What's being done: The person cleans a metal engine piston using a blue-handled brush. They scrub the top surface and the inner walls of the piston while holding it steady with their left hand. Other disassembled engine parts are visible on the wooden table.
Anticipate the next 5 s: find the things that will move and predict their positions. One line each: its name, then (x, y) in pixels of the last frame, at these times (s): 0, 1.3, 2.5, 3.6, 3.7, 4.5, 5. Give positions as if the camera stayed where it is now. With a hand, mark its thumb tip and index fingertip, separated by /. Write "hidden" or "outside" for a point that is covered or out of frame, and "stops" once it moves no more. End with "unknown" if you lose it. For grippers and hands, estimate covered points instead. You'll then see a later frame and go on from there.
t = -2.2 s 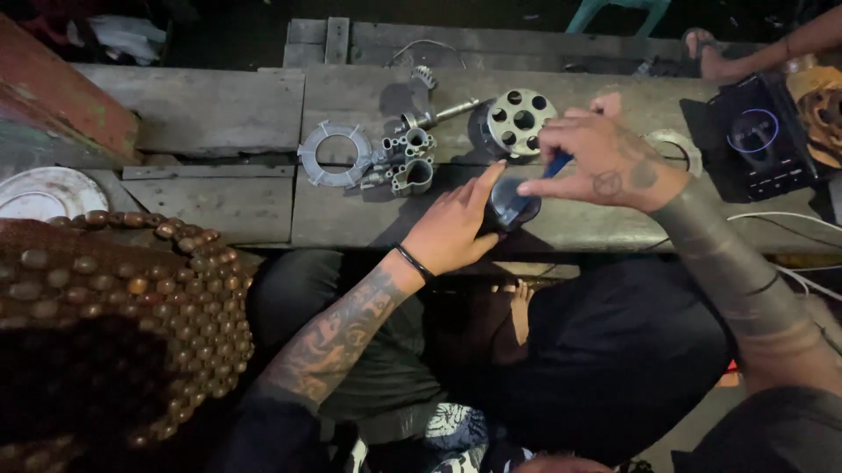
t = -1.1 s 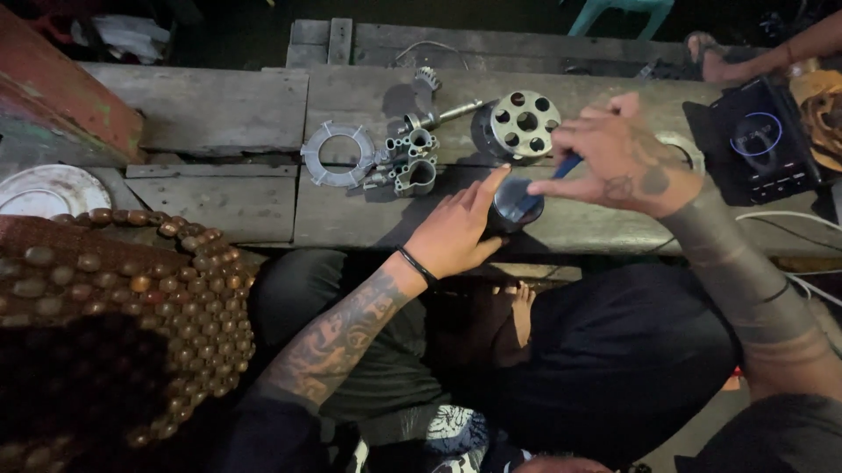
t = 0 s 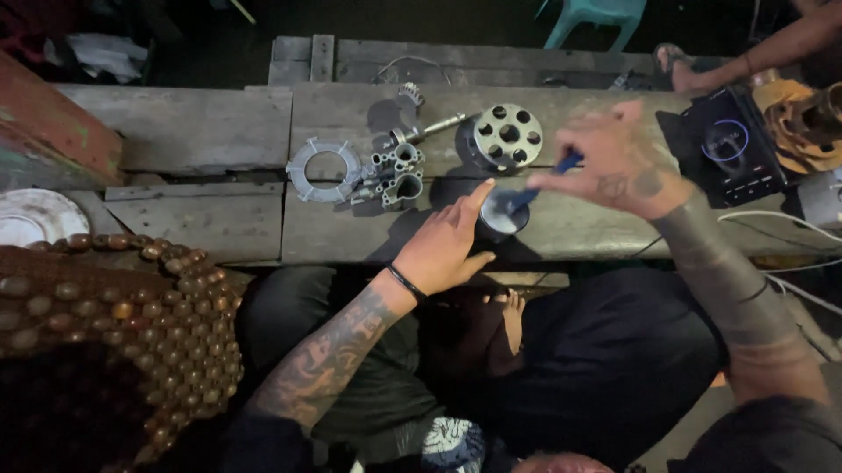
left hand: (488, 259)/(485, 180) (492, 256)/(479, 205) stops
right hand: (527, 193)/(564, 169) (531, 197)/(564, 182) (534, 204)/(566, 185) (537, 188)/(575, 174) (535, 200)/(571, 185) (530, 203)/(565, 184) (527, 205)/(560, 186)

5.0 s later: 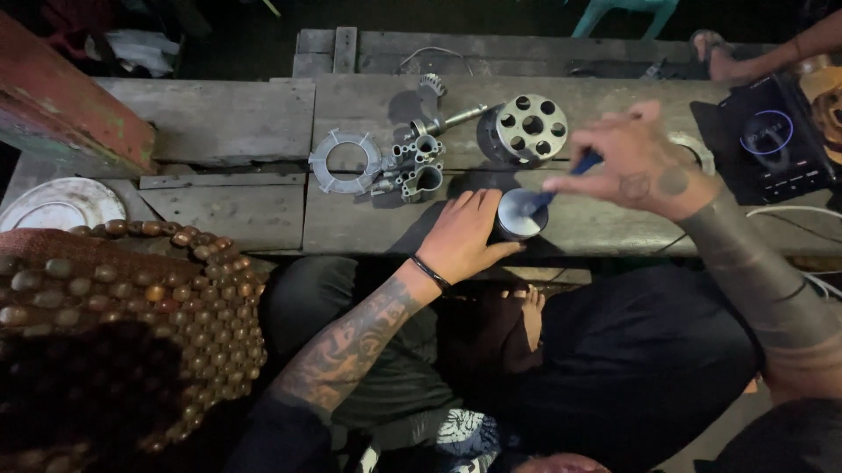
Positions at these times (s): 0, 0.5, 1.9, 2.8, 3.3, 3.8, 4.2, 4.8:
blue-handled brush: (581, 167) (575, 165) (574, 161) (570, 179) (570, 179) (579, 165) (573, 173) (585, 156)
right hand: (548, 195)/(584, 176) (536, 192)/(573, 171) (537, 183)/(568, 162) (534, 198)/(562, 175) (534, 202)/(559, 174) (542, 193)/(569, 168) (538, 200)/(564, 177) (545, 190)/(574, 168)

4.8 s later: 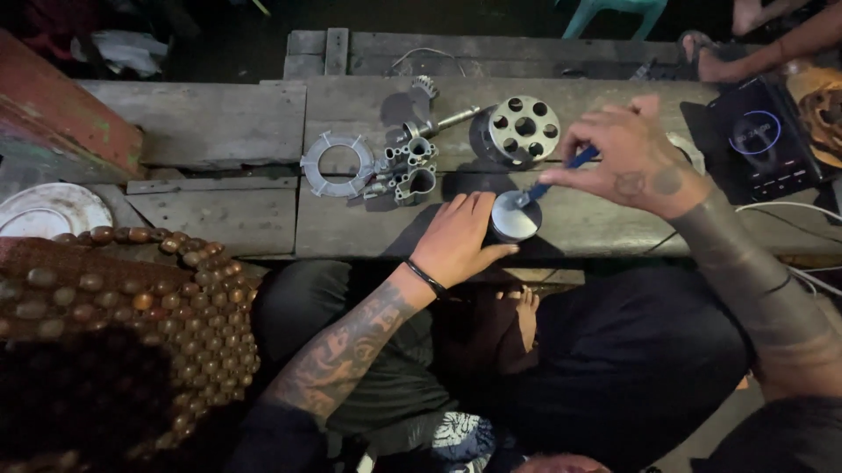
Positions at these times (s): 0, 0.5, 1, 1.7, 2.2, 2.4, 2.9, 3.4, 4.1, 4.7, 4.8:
blue-handled brush: (578, 159) (581, 162) (578, 166) (575, 167) (580, 159) (571, 172) (568, 186) (585, 175) (569, 183) (572, 172) (583, 166)
right hand: (538, 192)/(566, 171) (542, 190)/(570, 175) (544, 195)/(571, 178) (538, 192)/(567, 166) (541, 190)/(566, 166) (537, 201)/(558, 176) (538, 211)/(555, 186) (552, 193)/(579, 179) (541, 193)/(574, 176) (546, 171)/(572, 176) (554, 161)/(575, 171)

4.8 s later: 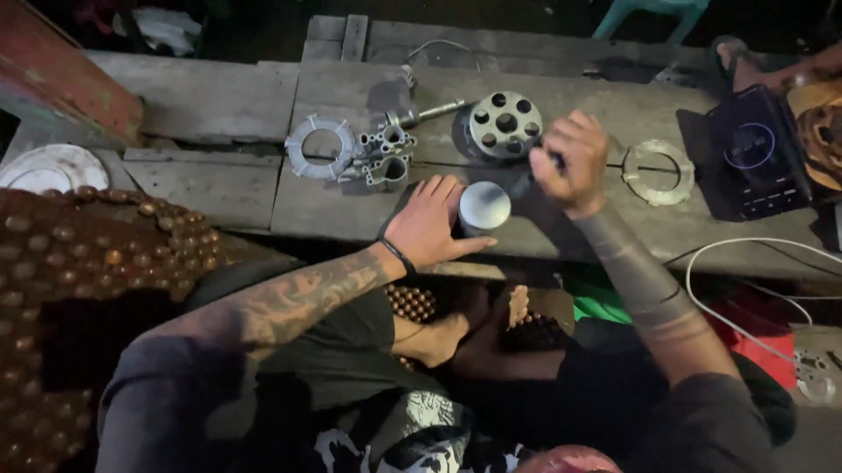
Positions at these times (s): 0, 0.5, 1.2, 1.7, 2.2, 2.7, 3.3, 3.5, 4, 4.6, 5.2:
blue-handled brush: (551, 160) (548, 170) (549, 156) (539, 164) (540, 156) (527, 168) (544, 162) (538, 160) (548, 162) (539, 160) (556, 161)
left hand: (491, 246)/(461, 193) (484, 246)/(464, 191) (485, 241)/(462, 189) (487, 242)/(464, 186) (489, 244)/(466, 190) (488, 245)/(466, 191) (490, 243)/(470, 184) (488, 242)/(469, 185) (485, 248)/(469, 189) (479, 230)/(474, 178) (480, 239)/(481, 186)
right hand: (520, 153)/(547, 165) (518, 156)/(541, 166) (528, 143)/(549, 161) (527, 143)/(551, 165) (534, 134)/(550, 164) (521, 143)/(542, 167) (528, 139)/(550, 159) (524, 137)/(547, 158) (534, 147)/(559, 161) (523, 152)/(545, 154) (538, 148)/(566, 163)

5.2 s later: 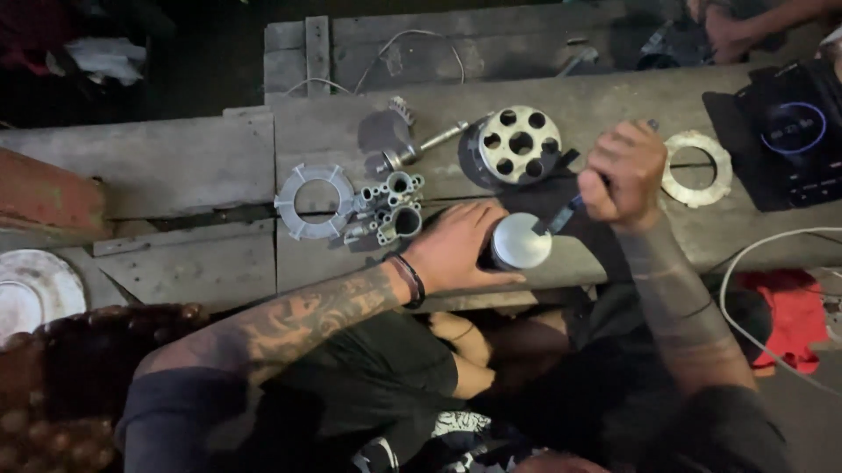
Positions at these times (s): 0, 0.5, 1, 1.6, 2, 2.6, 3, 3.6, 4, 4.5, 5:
blue-handled brush: (592, 188) (581, 201) (578, 215) (593, 204) (642, 286) (650, 310) (586, 215) (578, 191) (574, 206) (577, 205) (582, 205)
left hand: (520, 283)/(508, 219) (518, 284)/(505, 217) (519, 286)/(507, 219) (520, 286)/(507, 219) (531, 351)/(526, 278) (546, 370)/(539, 304) (531, 293)/(515, 234) (524, 280)/(504, 223) (522, 277)/(500, 224) (519, 281)/(494, 216) (514, 281)/(490, 212)
right hand: (573, 179)/(600, 184) (568, 188)/(587, 197) (566, 194)/(586, 203) (575, 190)/(601, 196) (637, 288)/(631, 280) (613, 322)/(649, 302) (550, 225)/(581, 213) (551, 192)/(575, 199) (551, 202)/(568, 204) (540, 200)/(584, 202) (543, 192)/(588, 200)

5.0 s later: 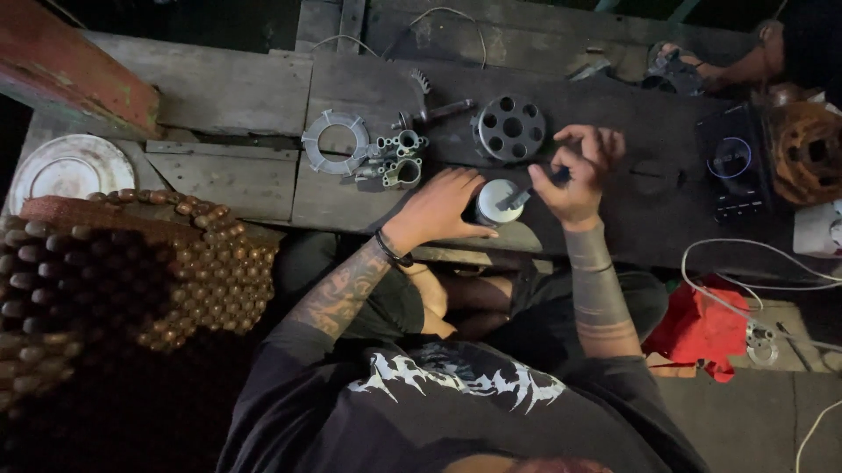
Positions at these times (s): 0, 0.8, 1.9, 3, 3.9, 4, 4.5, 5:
blue-handled brush: (556, 179) (558, 178) (563, 169) (560, 173) (569, 164) (562, 173) (577, 163) (573, 165)
right hand: (527, 162)/(563, 177) (527, 162)/(562, 177) (536, 154)/(564, 174) (533, 160)/(563, 173) (536, 154)/(565, 168) (536, 160)/(565, 171) (548, 144)/(567, 164) (539, 151)/(567, 167)

